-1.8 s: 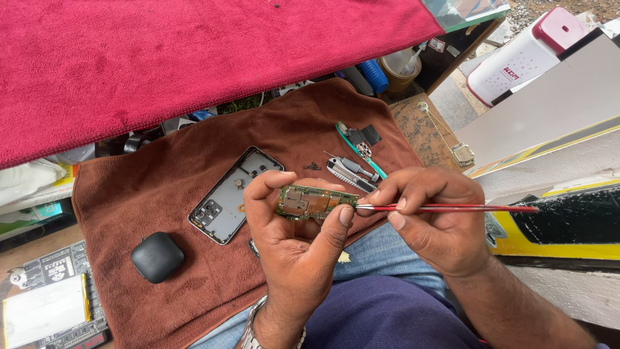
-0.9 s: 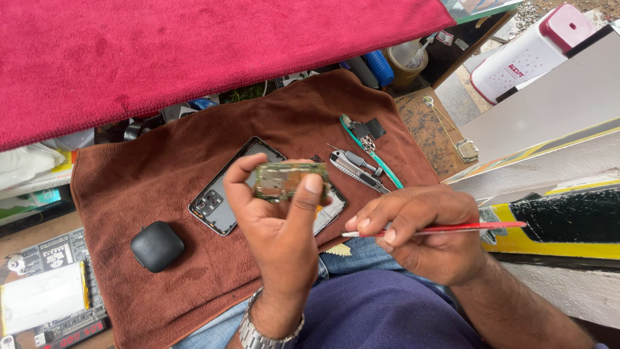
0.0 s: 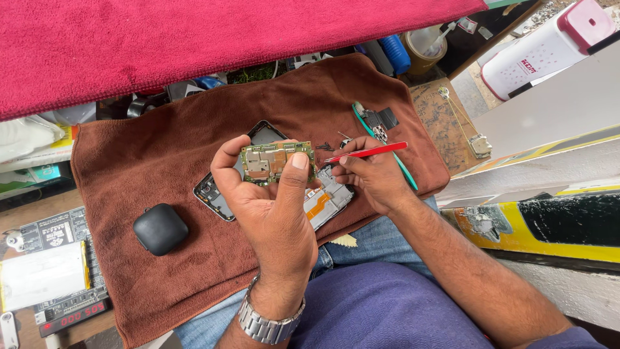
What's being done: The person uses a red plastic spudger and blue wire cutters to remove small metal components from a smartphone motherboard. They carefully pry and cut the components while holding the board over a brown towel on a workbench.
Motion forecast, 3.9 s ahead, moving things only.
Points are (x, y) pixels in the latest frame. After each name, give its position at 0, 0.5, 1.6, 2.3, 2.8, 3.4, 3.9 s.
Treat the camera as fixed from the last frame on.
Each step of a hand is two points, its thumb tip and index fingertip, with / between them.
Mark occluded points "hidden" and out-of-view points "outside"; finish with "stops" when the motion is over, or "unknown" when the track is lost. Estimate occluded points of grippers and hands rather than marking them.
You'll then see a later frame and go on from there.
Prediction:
green smartphone motherboard: (276, 163) (306, 165) (312, 214) (311, 209) (298, 208) (225, 193) (261, 204)
red plastic spudger: (368, 152) (371, 167) hidden hidden hidden (359, 180) hidden
left hand: (299, 158)/(249, 140) (265, 181)/(274, 127) (227, 171)/(355, 132) (221, 170)/(354, 121) (270, 196)/(333, 114) (121, 202)/(224, 134) (168, 198)/(275, 137)
right hand: (344, 157)/(345, 150) (373, 179)/(365, 170) (350, 183)/(345, 170) (345, 184)/(343, 158) (353, 182)/(356, 161) (362, 186)/(364, 173) (345, 185)/(349, 171)

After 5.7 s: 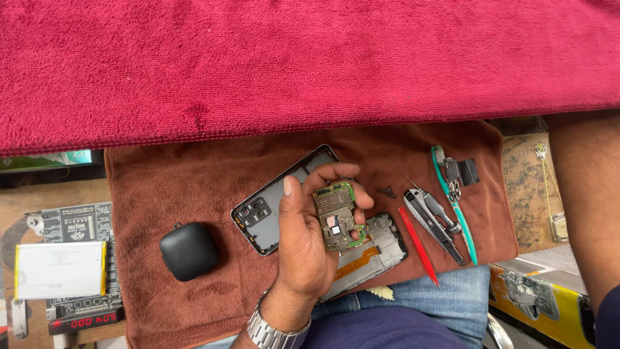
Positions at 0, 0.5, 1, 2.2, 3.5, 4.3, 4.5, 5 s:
green smartphone motherboard: (339, 215) (339, 217) (342, 220) (263, 201) (343, 207) (333, 203) (340, 207) (343, 209)
blue-handled wire cutters: hidden hidden hidden (380, 139) (481, 160) (414, 252) (418, 254) (418, 257)
left hand: (283, 177)/(351, 173) (285, 176)/(352, 174) (287, 182)/(353, 178) (225, 176)/(264, 160) (308, 154)/(337, 177) (306, 151)/(329, 175) (311, 149)/(330, 185) (319, 152)/(334, 190)

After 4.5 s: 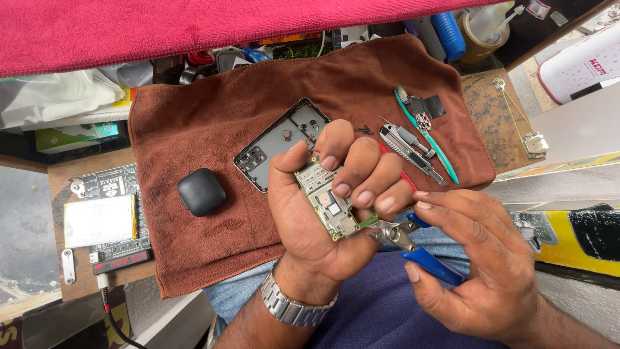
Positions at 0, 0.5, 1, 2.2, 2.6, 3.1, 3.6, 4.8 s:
green smartphone motherboard: (331, 199) (334, 200) (333, 203) (367, 211) (371, 208) (392, 240) (370, 226) (363, 218)
blue-handled wire cutters: (412, 245) (412, 249) (414, 258) (416, 243) (417, 244) (432, 281) (415, 257) (415, 250)
left hand: (301, 139)/(321, 176) (309, 143)/(325, 182) (291, 141)/(325, 183) (341, 130)/(379, 198) (368, 140)/(384, 198) (396, 191)/(403, 236) (368, 170)/(380, 214) (337, 142)/(367, 197)
right hand: (412, 262)/(427, 209) (408, 268)/(422, 211) (413, 274)/(430, 216) (409, 260)/(428, 210) (415, 266)/(423, 211) (436, 296)/(437, 250) (421, 273)/(427, 232) (413, 272)/(424, 221)

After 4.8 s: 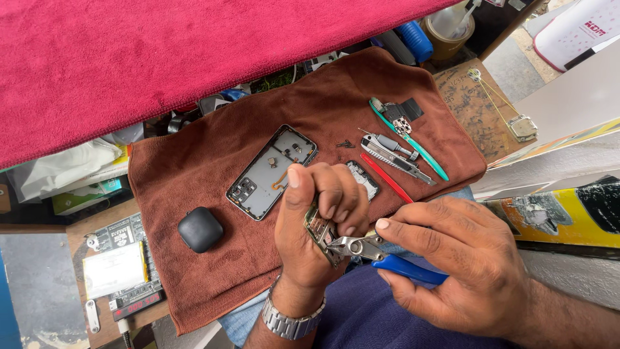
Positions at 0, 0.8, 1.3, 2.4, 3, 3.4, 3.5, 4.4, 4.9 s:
green smartphone motherboard: (324, 234) (322, 233) (318, 232) (319, 222) (322, 222) (324, 223) (326, 227) (344, 232) (341, 233)
blue-handled wire cutters: (382, 256) (378, 253) (372, 255) (371, 245) (372, 229) (402, 234) (402, 236) (390, 234) (393, 232)
left hand: (287, 169)/(325, 213) (284, 168)/(320, 210) (277, 170)/(317, 213) (275, 169)/(314, 205) (295, 174)/(311, 192) (304, 158)/(333, 183) (306, 157)/(336, 187) (346, 166)/(358, 197) (340, 167)/(348, 190)
right hand: (386, 276)/(382, 227) (387, 277)/(378, 225) (376, 277)/(373, 227) (376, 258)/(373, 219) (379, 243)/(379, 202) (392, 245)/(410, 195) (393, 247)/(408, 198) (392, 240)/(394, 207) (393, 243)/(398, 201)

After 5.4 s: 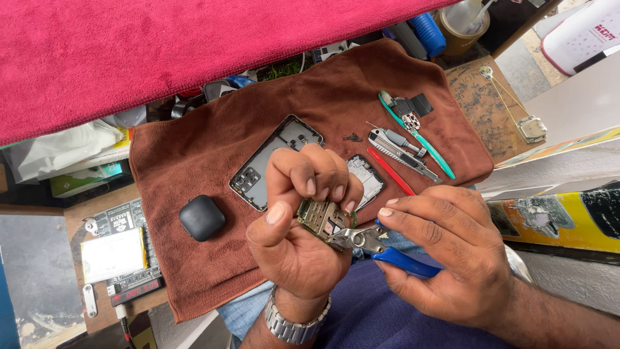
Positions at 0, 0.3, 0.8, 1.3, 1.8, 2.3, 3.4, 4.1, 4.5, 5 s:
green smartphone motherboard: (325, 220) (326, 220) (333, 224) (326, 221) (318, 220) (319, 208) (354, 227) (355, 203) stops
blue-handled wire cutters: (382, 246) (379, 246) (382, 249) (376, 246) (373, 243) (384, 229) (402, 222) (403, 193) stops
left hand: (280, 208)/(305, 199) (280, 212)/(309, 201) (297, 222)/(328, 212) (284, 217)/(316, 207) (308, 243)/(312, 211) (298, 164)/(307, 169) (366, 166)/(382, 182) (321, 143)/(371, 172) (298, 139)/(370, 177) (300, 141)/(367, 173)
right hand: (384, 264)/(385, 214) (380, 264)/(384, 217) (383, 261)/(386, 221) (382, 257)/(380, 221) (378, 252)/(374, 214) (382, 253)/(380, 204) (395, 235)/(411, 194) (400, 208)/(403, 172) (400, 210)/(399, 175) (400, 205)/(402, 174)

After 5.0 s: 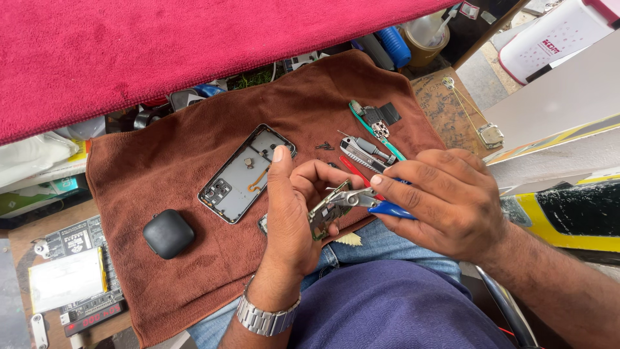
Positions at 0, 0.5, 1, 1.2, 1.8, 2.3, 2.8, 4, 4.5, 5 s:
left hand: (276, 150)/(344, 181) (302, 159)/(352, 175) (288, 153)/(348, 176) (288, 155)/(346, 177) (303, 159)/(348, 179) (296, 163)/(348, 175) (288, 157)/(351, 180) (300, 159)/(353, 181) (291, 157)/(349, 178) (293, 158)/(349, 175)
right hand: (377, 212)/(378, 182) (386, 219)/(381, 182) (378, 217)/(381, 177) (374, 219)/(379, 179) (375, 219)/(376, 183) (381, 226)/(369, 193) (378, 219)/(384, 183) (380, 223)/(366, 199) (375, 221)/(377, 179) (374, 221)/(380, 181)

